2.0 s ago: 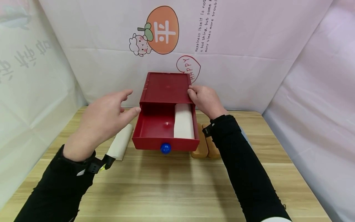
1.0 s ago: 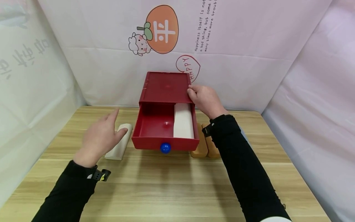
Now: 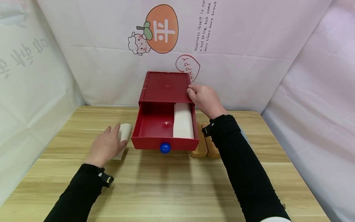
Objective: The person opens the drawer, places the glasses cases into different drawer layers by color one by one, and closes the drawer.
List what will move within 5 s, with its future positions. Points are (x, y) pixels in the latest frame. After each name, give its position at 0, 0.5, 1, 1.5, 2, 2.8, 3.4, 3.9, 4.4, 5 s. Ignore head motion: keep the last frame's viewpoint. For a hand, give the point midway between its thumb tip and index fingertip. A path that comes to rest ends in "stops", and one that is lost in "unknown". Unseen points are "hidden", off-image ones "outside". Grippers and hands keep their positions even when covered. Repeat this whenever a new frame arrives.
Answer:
white glasses case: (122, 139) (122, 139) (123, 139) (123, 139) (123, 139) (123, 139) (122, 140) (119, 139) (115, 134) (110, 127)
left hand: (125, 133) (126, 136) (128, 138) (128, 139) (127, 139) (126, 140) (125, 139) (123, 137) (118, 133) (114, 125)

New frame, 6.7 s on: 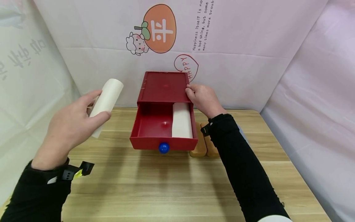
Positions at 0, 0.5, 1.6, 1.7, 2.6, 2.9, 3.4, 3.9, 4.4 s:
white glasses case: (105, 106) (118, 104) (148, 109) (149, 110) (157, 113) (159, 115) stops
left hand: (109, 101) (123, 100) (151, 107) (152, 107) (161, 112) (163, 114) (165, 116) (165, 116) (164, 119)

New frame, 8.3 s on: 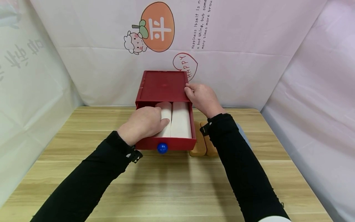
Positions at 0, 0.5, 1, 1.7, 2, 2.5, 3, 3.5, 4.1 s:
left hand: (166, 119) (166, 121) (166, 120) (168, 114) (167, 117) (174, 140) (173, 150) stops

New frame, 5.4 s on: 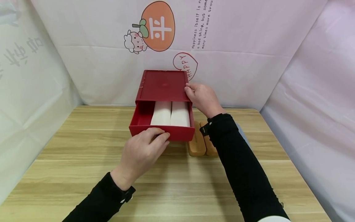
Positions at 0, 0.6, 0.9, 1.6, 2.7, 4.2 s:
red drawer with blue knob: (163, 123) (163, 122) (163, 121) (163, 121) (164, 118) (164, 114)
left hand: (171, 139) (172, 136) (172, 135) (172, 135) (173, 130) (173, 123)

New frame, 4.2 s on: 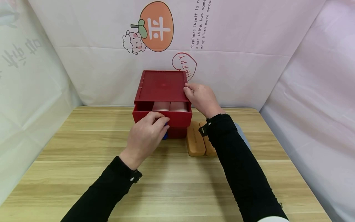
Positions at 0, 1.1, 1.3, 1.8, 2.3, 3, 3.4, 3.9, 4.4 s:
left hand: (172, 124) (172, 119) (172, 118) (172, 116) (172, 115) stops

